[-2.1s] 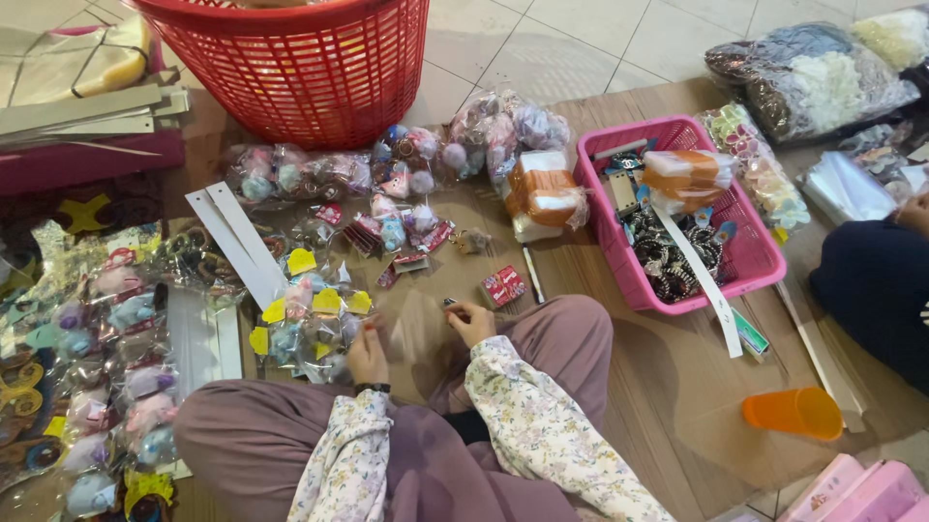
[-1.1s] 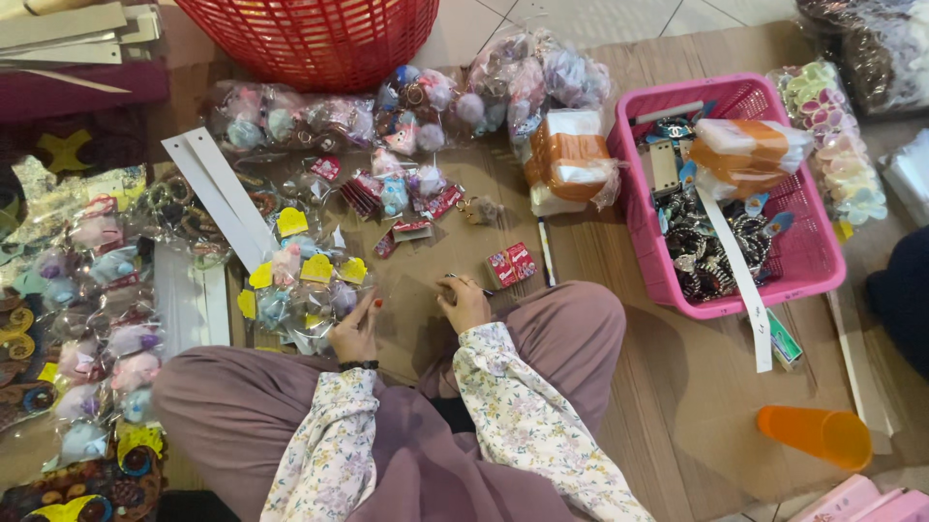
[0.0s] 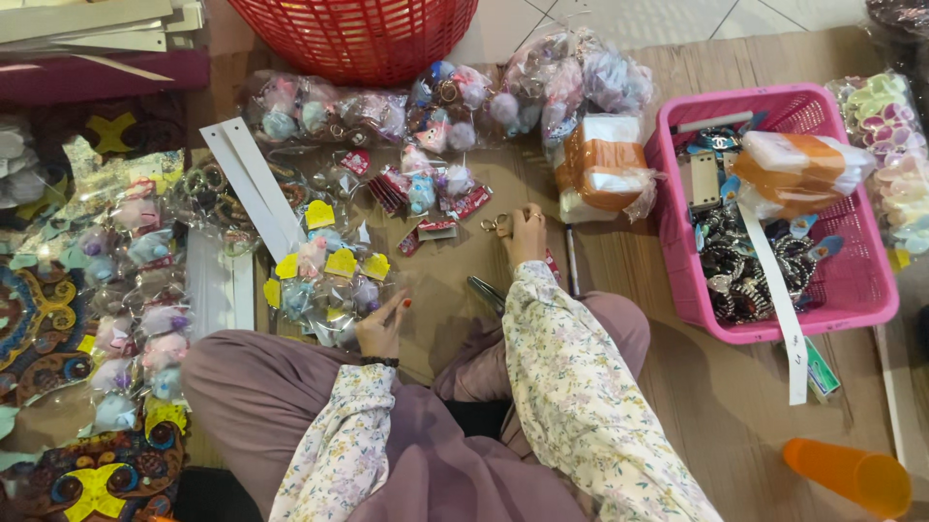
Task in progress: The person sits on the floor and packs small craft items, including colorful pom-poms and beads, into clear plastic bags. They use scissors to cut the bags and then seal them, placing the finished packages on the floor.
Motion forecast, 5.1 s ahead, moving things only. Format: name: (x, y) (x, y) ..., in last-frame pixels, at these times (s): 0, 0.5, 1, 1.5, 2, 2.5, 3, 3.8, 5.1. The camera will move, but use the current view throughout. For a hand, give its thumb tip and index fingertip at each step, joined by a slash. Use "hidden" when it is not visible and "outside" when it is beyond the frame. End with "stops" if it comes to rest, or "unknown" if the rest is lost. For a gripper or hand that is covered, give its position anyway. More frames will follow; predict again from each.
small brown plush keychain: (504, 226) (513, 238) (473, 271) (445, 304) (437, 325) (438, 323) (434, 322) (431, 320) (425, 333)
small clear plastic bag: (408, 294) (414, 294) (429, 308) (433, 329) (431, 341) (434, 336) (432, 336) (432, 335) (429, 343)
left hand: (409, 302)/(406, 293) (416, 300)/(414, 289) (428, 312)/(423, 299) (438, 325)/(434, 307) (453, 343)/(442, 328) (452, 337)/(443, 319) (448, 333)/(441, 320) (443, 328)/(430, 314) (447, 339)/(435, 311)
right hand: (504, 234)/(514, 218) (529, 219)/(520, 231) (473, 250)/(477, 245) (443, 293)/(453, 284) (433, 318)/(442, 308) (440, 311)/(439, 308) (436, 307)/(445, 304) (438, 308)/(431, 299) (440, 318)/(416, 305)

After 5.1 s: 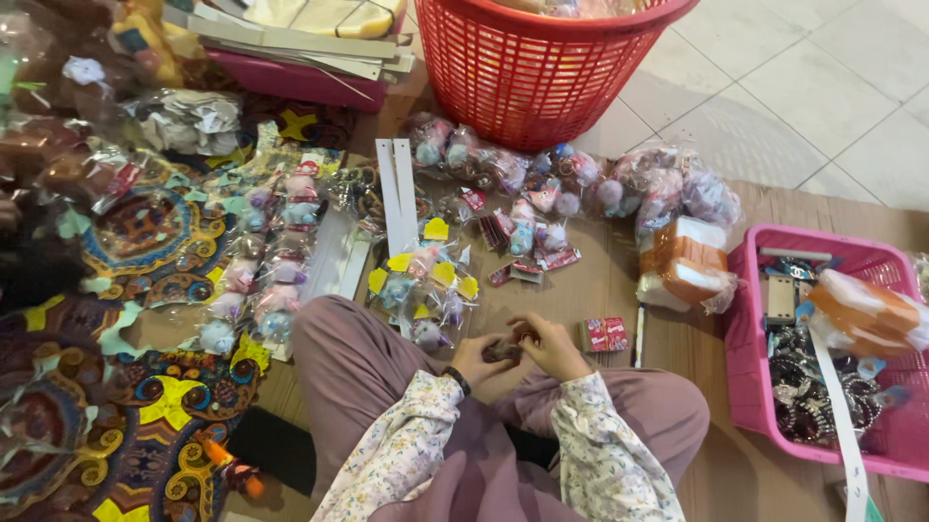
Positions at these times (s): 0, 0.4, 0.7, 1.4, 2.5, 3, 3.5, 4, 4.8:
small brown plush keychain: (507, 349) (499, 348) (484, 344) (466, 343) (436, 356) (460, 357) (467, 376) (459, 357) (458, 346)
small clear plastic bag: (504, 361) (497, 361) (484, 359) (469, 357) (448, 372) (467, 372) (471, 391) (464, 367) (466, 363)
left hand: (519, 364)/(512, 338) (513, 363)/(504, 336) (501, 356)/(488, 330) (481, 358)/(465, 331) (449, 370)/(442, 345) (462, 368)/(464, 344) (469, 376)/(475, 347) (382, 325)/(452, 334) (446, 343)/(463, 319)
right hand: (523, 341)/(507, 323) (514, 342)/(511, 333) (509, 342)/(499, 335) (488, 339)/(474, 333) (449, 338)/(435, 341) (453, 341)/(442, 343) (474, 387)/(463, 376) (484, 352)/(479, 342) (470, 348)/(458, 339)

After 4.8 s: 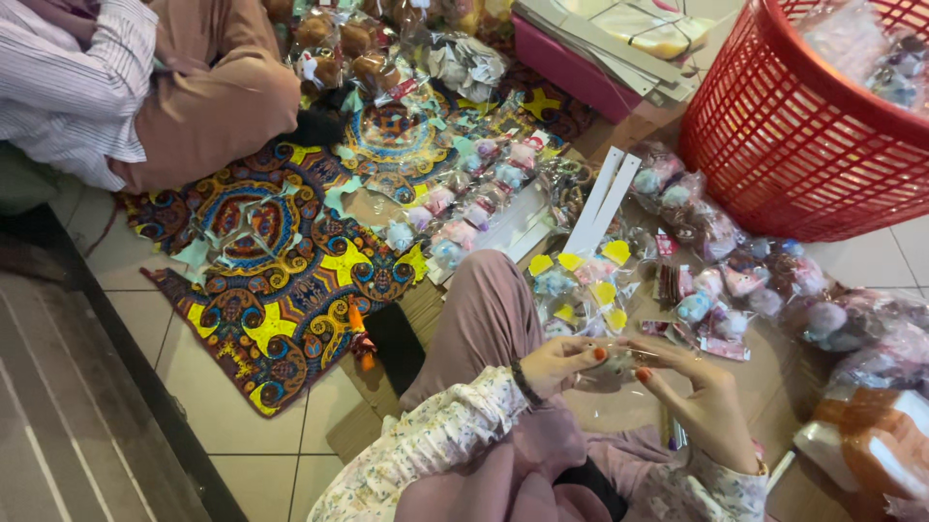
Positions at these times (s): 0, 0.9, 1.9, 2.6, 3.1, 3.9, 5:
small brown plush keychain: (615, 364) (617, 363) (617, 359) (624, 349) (628, 340) (634, 366) (648, 341)
small clear plastic bag: (614, 383) (616, 383) (613, 378) (623, 368) (627, 364) (631, 383) (648, 369)
left hand: (599, 355)/(622, 344) (603, 353)/(622, 326) (602, 360)/(620, 323) (611, 357)/(624, 329) (623, 350)/(632, 326) (630, 380)/(645, 352) (659, 372)/(669, 316)
right hand: (639, 372)/(629, 358) (633, 378)/(624, 367) (633, 374)/(626, 342) (639, 362)/(636, 338) (646, 339)/(650, 319) (660, 371)/(669, 379) (726, 368)/(684, 347)

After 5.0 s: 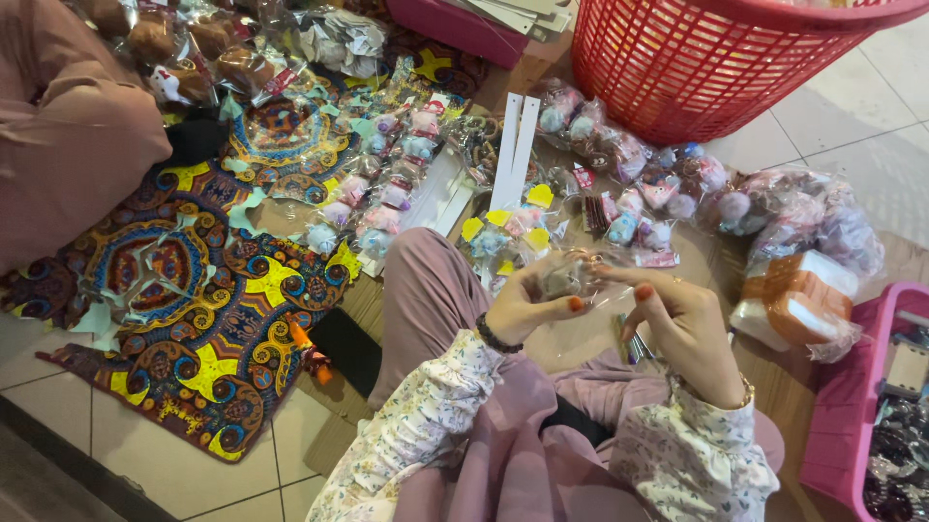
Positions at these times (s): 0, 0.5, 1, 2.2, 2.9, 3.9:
small brown plush keychain: (569, 278) (578, 277) (577, 289) (630, 320) (628, 288) (602, 287)
small clear plastic bag: (575, 304) (582, 295) (582, 304) (634, 312) (632, 282) (605, 287)
left hand: (587, 304)/(585, 248) (566, 273)/(583, 243) (562, 293)/(596, 272) (618, 287)/(638, 256) (603, 253)/(619, 247) (574, 286)/(572, 270)
right hand: (638, 284)/(601, 275) (652, 266)/(611, 273) (648, 279)/(597, 270) (669, 287)/(657, 274) (663, 283)/(673, 238) (603, 307)/(631, 266)

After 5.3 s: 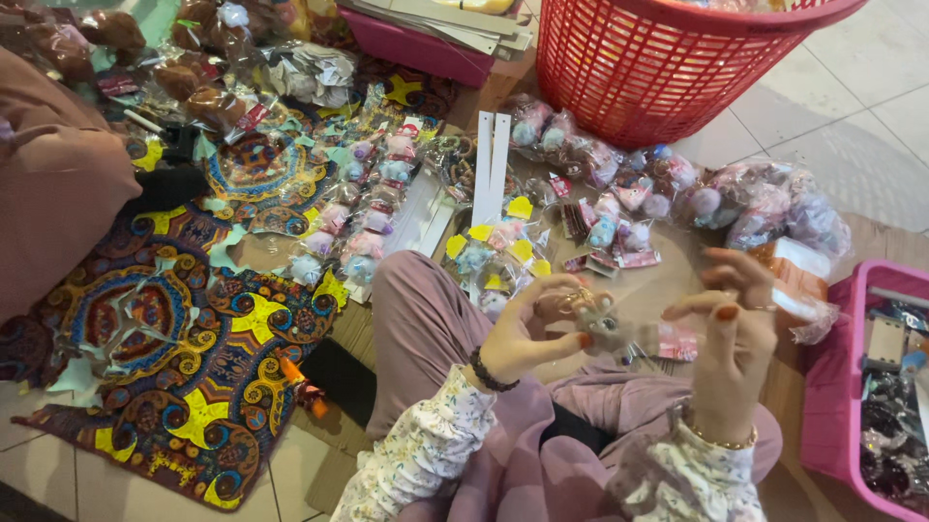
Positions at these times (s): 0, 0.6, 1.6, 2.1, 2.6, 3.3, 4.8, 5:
small brown plush keychain: (599, 323) (604, 314) (600, 322) (594, 329) (588, 323) (533, 323) (570, 264) (574, 267)
small clear plastic bag: (627, 334) (626, 324) (612, 326) (611, 335) (618, 331) (557, 330) (584, 269) (589, 272)
left hand: (584, 342)/(580, 289) (584, 328)/(594, 272) (586, 333)/(602, 302) (584, 332)/(596, 309) (576, 333)/(596, 303) (515, 314)/(536, 314) (552, 274)/(550, 250) (559, 271)/(566, 249)
right hand: (731, 302)/(672, 310) (678, 337)/(636, 303) (628, 343)/(620, 315) (612, 351)/(607, 327) (605, 369)/(602, 328) (547, 366)/(529, 326) (617, 287)/(599, 267) (640, 294)/(609, 275)

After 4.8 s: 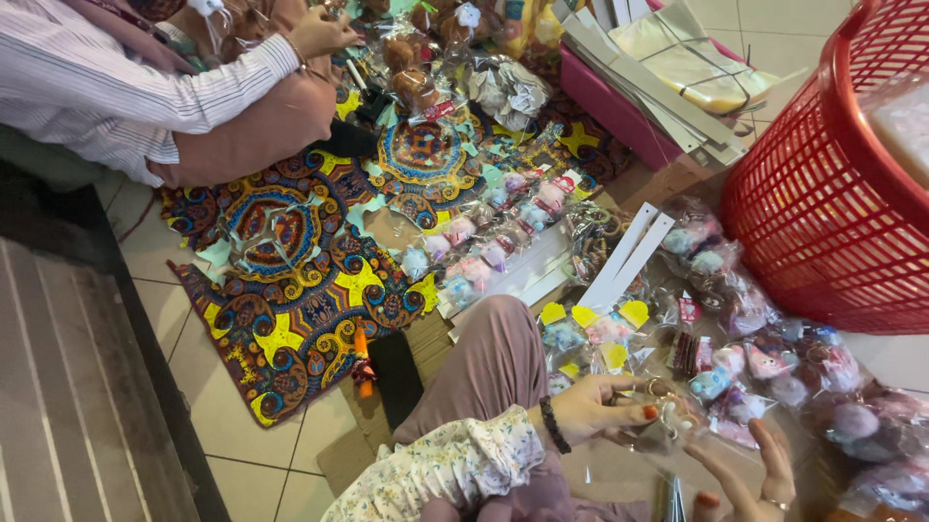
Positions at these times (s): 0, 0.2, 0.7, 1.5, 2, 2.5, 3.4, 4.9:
small brown plush keychain: (668, 418) (670, 422) (675, 439) (670, 459) (677, 456) (676, 455) (684, 495) (665, 471)
small clear plastic bag: (681, 432) (684, 437) (687, 448) (694, 466) (709, 466) (700, 448) (688, 485) (678, 459)
left hand: (644, 416)/(652, 382) (653, 420)/(671, 396) (660, 433)/(673, 409) (653, 456)/(668, 415) (681, 489)/(682, 433) (658, 421)/(656, 418) (666, 444)/(688, 440) (656, 419)/(681, 400)
right hand: (709, 480)/(699, 444) (730, 501)/(703, 450) (724, 486)/(715, 465) (705, 479)/(713, 473) (723, 477)/(721, 456) (718, 457)/(718, 447) (755, 481)/(713, 459) (731, 471)/(726, 461)

